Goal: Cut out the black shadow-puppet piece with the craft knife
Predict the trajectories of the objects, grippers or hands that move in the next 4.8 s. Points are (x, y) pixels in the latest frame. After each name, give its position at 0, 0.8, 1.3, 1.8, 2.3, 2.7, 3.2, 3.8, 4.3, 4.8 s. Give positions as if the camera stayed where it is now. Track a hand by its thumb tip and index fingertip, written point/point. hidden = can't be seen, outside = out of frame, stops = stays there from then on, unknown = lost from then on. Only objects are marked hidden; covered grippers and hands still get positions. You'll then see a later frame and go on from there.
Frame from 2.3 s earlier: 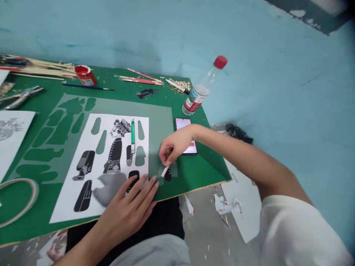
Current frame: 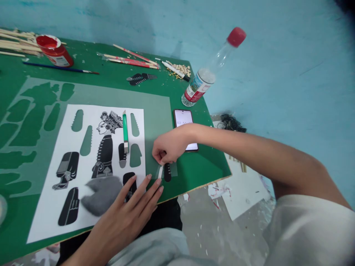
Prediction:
short white tape strip: (160, 172) (160, 172) (160, 172) (160, 172) (161, 169) (161, 170) (161, 169) (160, 181) stops
left hand: (154, 208)/(163, 188) (153, 209)/(162, 188) (153, 210)/(162, 188) (153, 210)/(162, 188) (150, 212)/(162, 191) (153, 212)/(163, 192) (150, 213)/(161, 190) (158, 205)/(160, 195) (156, 180)/(152, 183) (151, 183)/(148, 181)
right hand: (165, 164)/(166, 165) (167, 161)/(166, 167) (168, 161)/(169, 167) (165, 165)/(165, 164) (166, 185)/(159, 173) (165, 183)/(159, 169) (166, 181)/(159, 167) (170, 178)/(165, 166) (175, 173)/(171, 164) (175, 176)/(170, 168)

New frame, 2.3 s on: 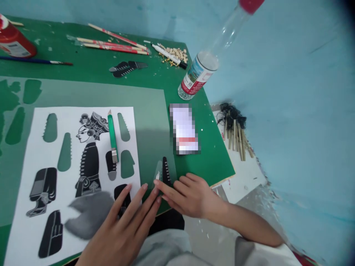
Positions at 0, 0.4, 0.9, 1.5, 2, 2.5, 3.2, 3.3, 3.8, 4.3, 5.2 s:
short white tape strip: (158, 177) (157, 177) (157, 177) (157, 189) (158, 186) (157, 187) hidden hidden hidden hidden hidden
translucent plastic puppet piece: (159, 173) (159, 173) (159, 173) (156, 190) (158, 180) (158, 174) outside outside outside outside outside
left hand: (148, 225)/(160, 200) (150, 225)/(160, 202) (149, 224)/(159, 198) (156, 218)/(157, 206) (151, 191)/(148, 193) (147, 194)/(144, 190) unknown
right hand: (163, 196)/(155, 181) (163, 192)/(155, 177) (163, 191)/(155, 175) (167, 187)/(161, 175) (173, 181)/(168, 170) (173, 184)/(167, 176) unknown

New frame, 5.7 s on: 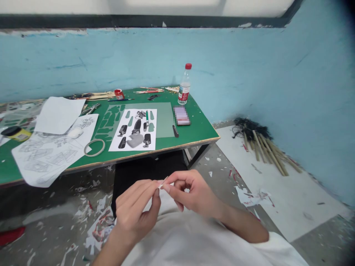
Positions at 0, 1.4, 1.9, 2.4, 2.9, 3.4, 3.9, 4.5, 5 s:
short white tape strip: (161, 186) (165, 188) (165, 189) (166, 189) (166, 189) (167, 190) (168, 191) (166, 189) (166, 188)
translucent plastic puppet piece: (161, 186) (164, 188) (164, 190) (165, 190) (165, 191) (165, 192) (165, 193) (161, 193) (159, 193)
left hand: (155, 188)/(162, 187) (156, 194)/(163, 194) (157, 195)/(163, 196) (158, 196)/(164, 198) (160, 195)/(165, 199) (163, 191)/(166, 198) (165, 191)/(166, 200) (168, 191)/(168, 202) (167, 189)/(169, 196)
right hand: (161, 189)/(161, 192) (170, 191)/(168, 188) (170, 192)/(166, 190) (171, 191)/(169, 191) (172, 188)/(169, 189) (172, 189)/(170, 192) (172, 187)/(173, 194) (174, 189)/(171, 193) (172, 186)/(170, 189)

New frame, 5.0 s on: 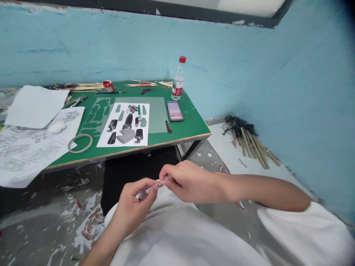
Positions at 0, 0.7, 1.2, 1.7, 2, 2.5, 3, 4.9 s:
short white tape strip: (158, 183) (158, 178) (158, 185) (157, 191) (148, 185) (149, 175) (151, 176) hidden
translucent plastic puppet piece: (151, 188) (154, 181) (153, 188) (151, 192) (145, 184) (148, 172) (150, 174) (145, 174)
left hand: (159, 184)/(161, 191) (157, 178)/(159, 183) (159, 181)/(154, 197) (158, 187)/(156, 202) (146, 182)/(145, 173) (145, 192)/(151, 185) (145, 192)/(151, 187) (105, 173)/(124, 180)
right hand: (164, 181)/(162, 184) (167, 177)/(165, 178) (163, 188)/(169, 190) (165, 194)/(165, 200) (160, 196)/(162, 197) (148, 194)/(157, 196) (154, 189)/(155, 198) (153, 181)/(153, 190)

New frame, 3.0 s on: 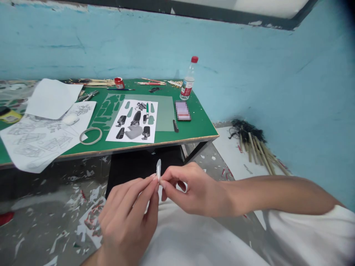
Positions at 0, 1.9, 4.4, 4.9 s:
translucent plastic puppet piece: (159, 169) (153, 169) (167, 158) (167, 158)
left hand: (152, 186)/(159, 182) (115, 165)/(131, 173) unknown
right hand: (162, 184)/(163, 193) (161, 176)/(160, 185) (176, 159)/(171, 167) (175, 160)/(170, 167)

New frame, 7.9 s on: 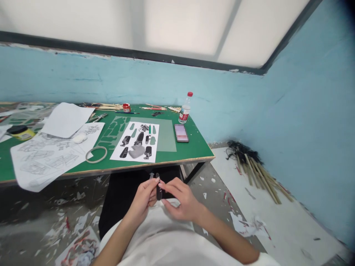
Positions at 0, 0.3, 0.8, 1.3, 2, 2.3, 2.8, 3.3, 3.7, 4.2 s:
translucent plastic puppet piece: (152, 177) (158, 183) (154, 182) hidden hidden hidden hidden hidden hidden hidden
black paper puppet piece with white notches: (159, 188) (164, 198) (160, 188) (158, 190) (157, 192) (156, 193) (157, 191) (158, 197) stops
left hand: (161, 178)/(162, 186) (164, 182)/(166, 192) (156, 176)/(164, 178) unknown
right hand: (165, 198)/(158, 184) (163, 178)/(165, 182) (162, 174)/(164, 179) (160, 177)/(161, 181) (159, 178)/(160, 181) (159, 178)/(160, 181) (163, 173)/(160, 175) (165, 186)/(159, 182) (165, 187)/(160, 185) (165, 188)/(161, 184)

